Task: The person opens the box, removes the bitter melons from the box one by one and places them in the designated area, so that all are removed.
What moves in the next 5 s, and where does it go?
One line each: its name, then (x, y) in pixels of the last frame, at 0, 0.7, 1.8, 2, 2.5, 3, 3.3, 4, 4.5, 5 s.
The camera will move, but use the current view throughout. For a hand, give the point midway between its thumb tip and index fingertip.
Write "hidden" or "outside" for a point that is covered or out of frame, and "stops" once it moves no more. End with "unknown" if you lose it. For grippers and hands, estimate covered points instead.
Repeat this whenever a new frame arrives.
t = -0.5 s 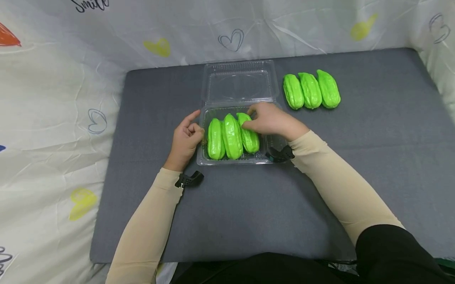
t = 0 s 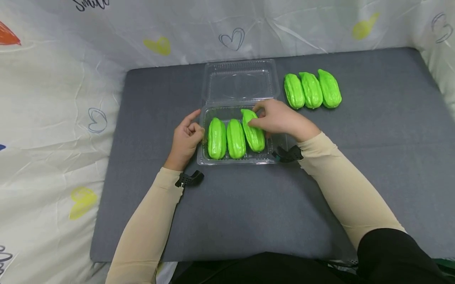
green bitter melon: (254, 131) (258, 126) (289, 114) (296, 115) (309, 123) (308, 131) (308, 131) stops
right hand: (248, 117) (253, 112) (286, 99) (294, 100) (304, 108) (304, 116) stops

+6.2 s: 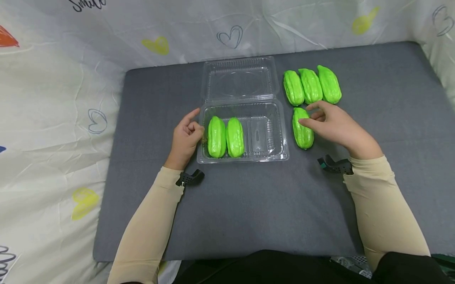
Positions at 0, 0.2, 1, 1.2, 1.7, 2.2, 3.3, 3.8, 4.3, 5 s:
right hand: (301, 114) (301, 113) (289, 109) (282, 109) (267, 108) (250, 109) (228, 118) (224, 121) (226, 125) (230, 139)

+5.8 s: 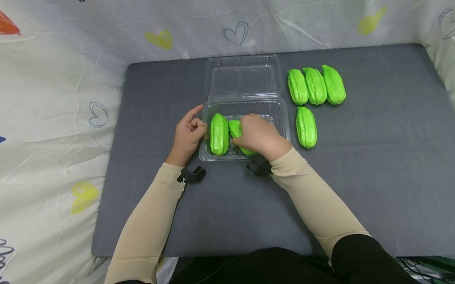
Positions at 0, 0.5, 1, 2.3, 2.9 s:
green bitter melon: (241, 137) (246, 135) (249, 133) (265, 120) (281, 118)
right hand: (238, 141) (241, 134) (241, 125) (256, 109) (273, 106)

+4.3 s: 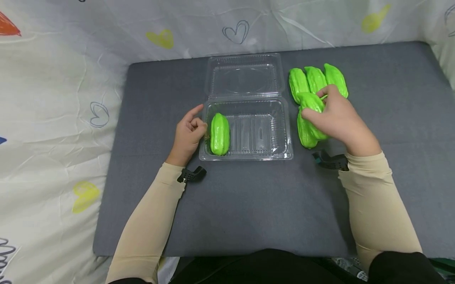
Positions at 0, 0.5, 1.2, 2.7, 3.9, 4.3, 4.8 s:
green bitter melon: (315, 116) (325, 117) (331, 122) (325, 125) (324, 130) stops
right hand: (311, 101) (323, 103) (329, 108) (326, 113) (331, 108) (331, 95) (316, 88)

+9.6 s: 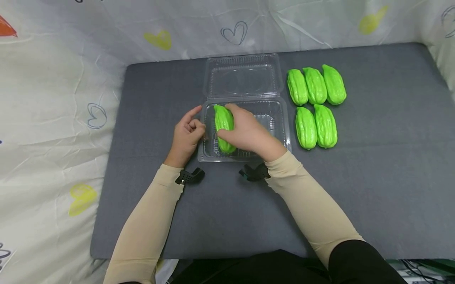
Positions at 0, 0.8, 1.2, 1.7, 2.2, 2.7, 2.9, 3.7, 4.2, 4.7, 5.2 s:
green bitter melon: (225, 129) (236, 121) (240, 122) (247, 126) (259, 125) (272, 124) (277, 124) (308, 122) (327, 121) (348, 118) (352, 126)
right hand: (221, 118) (232, 109) (236, 110) (243, 112) (254, 112) (269, 111) (275, 111) (310, 108) (336, 105) (357, 107) (368, 115)

